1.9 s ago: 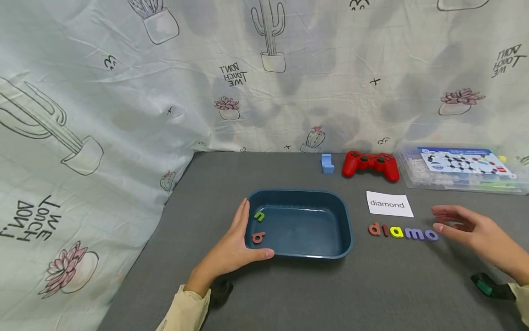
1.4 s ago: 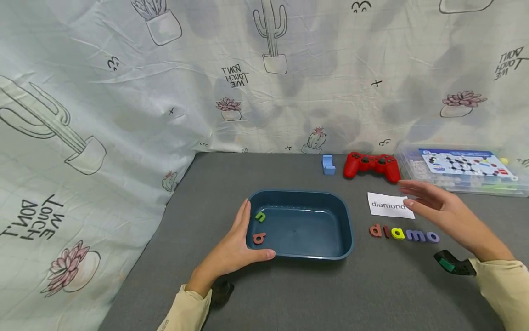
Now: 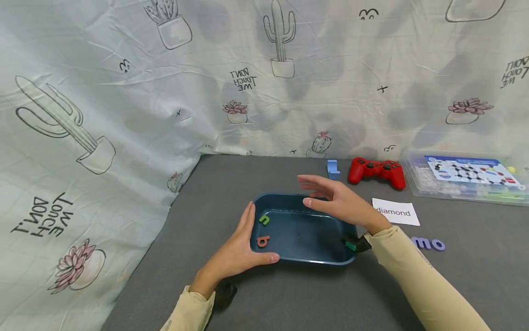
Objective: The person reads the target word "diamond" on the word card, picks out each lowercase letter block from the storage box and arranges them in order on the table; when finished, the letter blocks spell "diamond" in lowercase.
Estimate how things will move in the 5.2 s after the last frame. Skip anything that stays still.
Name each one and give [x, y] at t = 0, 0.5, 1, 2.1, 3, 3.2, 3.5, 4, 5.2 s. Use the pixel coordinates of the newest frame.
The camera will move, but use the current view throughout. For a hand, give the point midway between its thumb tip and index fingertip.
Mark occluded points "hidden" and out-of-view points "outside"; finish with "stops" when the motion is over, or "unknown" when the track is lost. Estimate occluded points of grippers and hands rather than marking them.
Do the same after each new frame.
green letter n block: [264, 220] [264, 220] [264, 220] [269, 222] [271, 218] [272, 213] [280, 210] [298, 208] [339, 208]
right hand: [300, 191] [274, 203] [262, 216] [263, 227] [264, 223] [266, 218] [274, 214] [293, 211] [334, 209]

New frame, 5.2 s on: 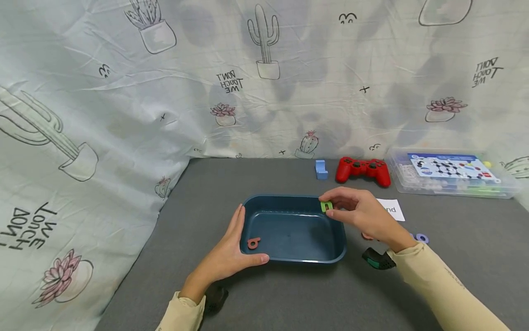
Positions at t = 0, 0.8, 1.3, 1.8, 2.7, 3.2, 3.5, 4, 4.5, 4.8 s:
green letter n block: [326, 206] [363, 213] [385, 214] [414, 218] [438, 233] [434, 237] stops
right hand: [322, 207] [361, 215] [385, 217] [410, 220] [440, 235] [437, 240] [438, 240] [439, 238] [439, 236] [432, 219]

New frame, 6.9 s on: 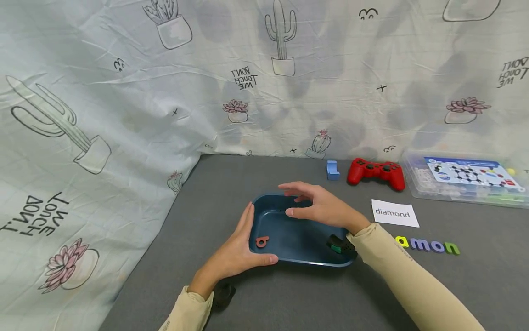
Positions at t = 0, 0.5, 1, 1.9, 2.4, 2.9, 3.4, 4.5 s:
reddish-brown letter d block: [262, 242] [262, 242] [262, 242] [266, 244] [275, 234] [291, 224] [309, 212] [350, 205]
right hand: [280, 200] [264, 224] [261, 246] [261, 250] [269, 244] [274, 234] [298, 220] [341, 203]

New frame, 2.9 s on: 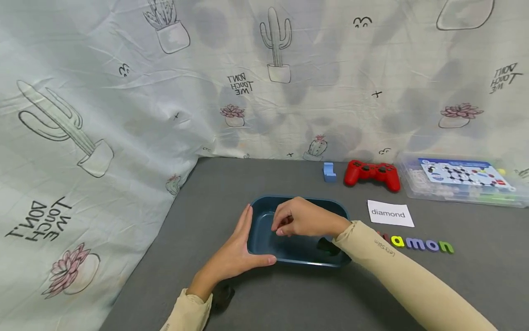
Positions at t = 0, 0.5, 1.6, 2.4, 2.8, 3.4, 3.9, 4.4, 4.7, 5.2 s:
reddish-brown letter d block: [289, 226] [306, 215] [346, 207] [358, 213] [367, 219] [391, 225] [419, 229] [445, 235] [459, 238] [466, 246]
right hand: [273, 236] [296, 222] [337, 205] [352, 213] [360, 219] [389, 225] [415, 229] [440, 234] [455, 238] [467, 246]

